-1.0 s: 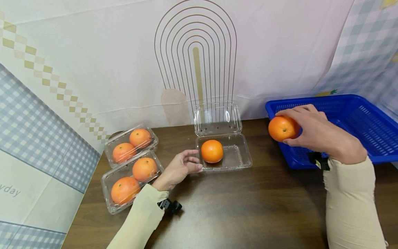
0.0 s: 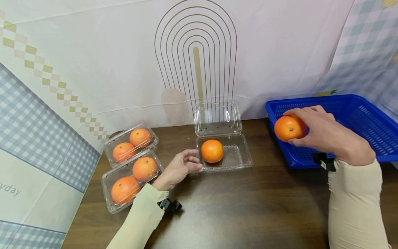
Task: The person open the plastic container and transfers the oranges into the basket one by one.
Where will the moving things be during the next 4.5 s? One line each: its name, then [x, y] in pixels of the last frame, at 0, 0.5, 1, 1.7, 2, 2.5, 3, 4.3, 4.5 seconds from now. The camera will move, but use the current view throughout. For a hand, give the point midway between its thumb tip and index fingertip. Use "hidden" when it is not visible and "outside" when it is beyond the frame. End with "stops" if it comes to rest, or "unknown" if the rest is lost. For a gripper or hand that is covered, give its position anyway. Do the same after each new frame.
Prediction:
orange: [289, 129] [292, 129] [294, 129] [296, 130] [298, 131] [300, 133] [305, 138] [308, 145] [308, 145]
right hand: [287, 130] [290, 129] [293, 128] [295, 129] [296, 130] [298, 133] [303, 137] [305, 144] [305, 145]

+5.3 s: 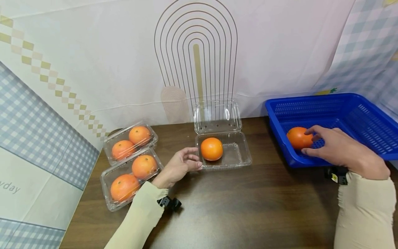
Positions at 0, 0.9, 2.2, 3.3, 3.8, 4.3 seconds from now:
orange: [300, 138] [344, 122] stops
right hand: [305, 142] [286, 135] [258, 138] [246, 143] [241, 145] [239, 147]

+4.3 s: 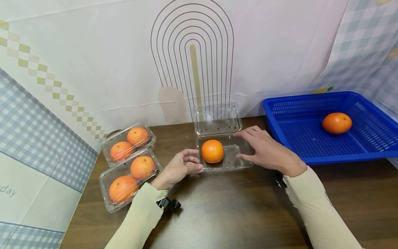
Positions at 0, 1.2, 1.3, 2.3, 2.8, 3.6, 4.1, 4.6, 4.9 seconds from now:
right hand: [236, 146] [232, 147] [232, 147] [223, 152] [221, 152] [220, 151] [218, 151] stops

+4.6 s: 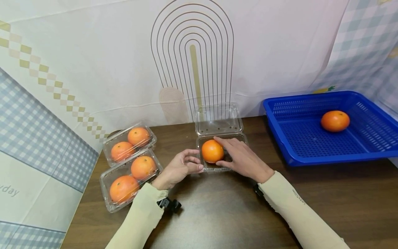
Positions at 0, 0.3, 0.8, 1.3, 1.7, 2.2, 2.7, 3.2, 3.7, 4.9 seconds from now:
orange: [213, 151] [213, 151] [213, 152] [214, 151] [215, 151] [215, 151] [218, 152] [220, 151] [221, 151] [224, 152]
right hand: [217, 151] [216, 151] [216, 153] [215, 153] [216, 151] [216, 152] [219, 153] [220, 153] [222, 153] [226, 154]

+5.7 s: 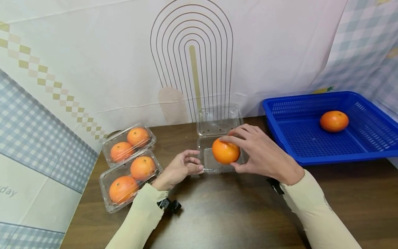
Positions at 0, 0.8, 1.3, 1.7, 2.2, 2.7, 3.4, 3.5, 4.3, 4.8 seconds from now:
orange: [226, 150] [227, 149] [228, 148] [230, 147] [235, 144] [240, 143] [244, 142] [246, 142] [255, 138] [259, 136]
right hand: [227, 153] [229, 152] [229, 151] [231, 150] [236, 147] [241, 146] [246, 145] [247, 145] [256, 142] [261, 140]

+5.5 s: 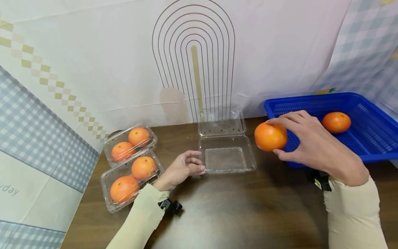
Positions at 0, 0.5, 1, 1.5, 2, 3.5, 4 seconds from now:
orange: [271, 136] [275, 137] [282, 137] [289, 136] [293, 138] [308, 143] [308, 144]
right hand: [272, 139] [276, 139] [282, 139] [289, 137] [294, 137] [309, 141] [309, 141]

